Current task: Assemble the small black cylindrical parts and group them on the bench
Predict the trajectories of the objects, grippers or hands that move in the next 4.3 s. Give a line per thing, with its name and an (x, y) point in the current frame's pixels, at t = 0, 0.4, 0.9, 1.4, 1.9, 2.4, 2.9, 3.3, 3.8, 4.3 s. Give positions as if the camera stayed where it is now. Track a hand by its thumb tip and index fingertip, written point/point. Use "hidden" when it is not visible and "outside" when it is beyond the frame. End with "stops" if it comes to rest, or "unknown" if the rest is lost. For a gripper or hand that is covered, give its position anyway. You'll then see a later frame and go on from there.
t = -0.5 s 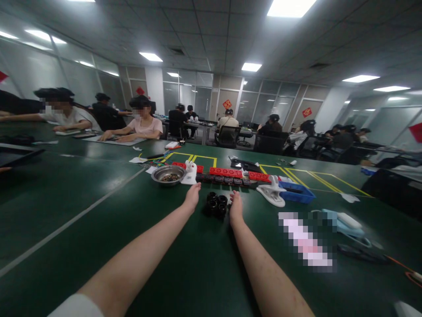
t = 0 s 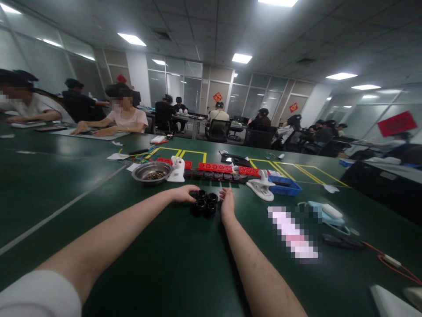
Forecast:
black cylindrical part: (200, 195) (195, 193) (156, 250) (198, 277) (203, 269) (201, 268) (203, 266) stops
left hand: (195, 202)/(202, 194) (192, 200)/(195, 193) (153, 265)/(163, 242) (208, 293)/(214, 272) (200, 296)/(210, 263) (203, 293)/(209, 261) (205, 290)/(206, 260) (205, 285)/(203, 258) (202, 284)/(205, 258) (201, 283)/(204, 261)
right hand: (223, 189)/(222, 188) (222, 188)/(221, 188) (227, 184)/(225, 183) (182, 284)/(192, 237) (195, 278)/(198, 237) (198, 295)/(198, 246) (205, 274)/(209, 235) (208, 274)/(202, 243) (204, 278)/(200, 248) (206, 274)/(205, 241)

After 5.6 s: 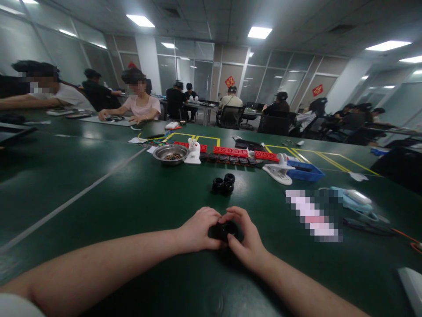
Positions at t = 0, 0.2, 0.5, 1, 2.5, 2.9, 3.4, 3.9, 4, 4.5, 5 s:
left hand: (222, 245)/(226, 228) (224, 246)/(225, 230) (223, 246)/(226, 229) (222, 246)/(226, 230) (222, 246)/(225, 229) (224, 254)/(231, 224) (223, 249)/(223, 225) (222, 241)/(221, 223) stops
right hand: (230, 234)/(228, 211) (228, 232)/(231, 206) (226, 231)/(228, 209) (226, 230)/(228, 210) (224, 230)/(228, 210) (227, 233)/(228, 209) (226, 234)/(227, 208) (224, 232)/(227, 205) stops

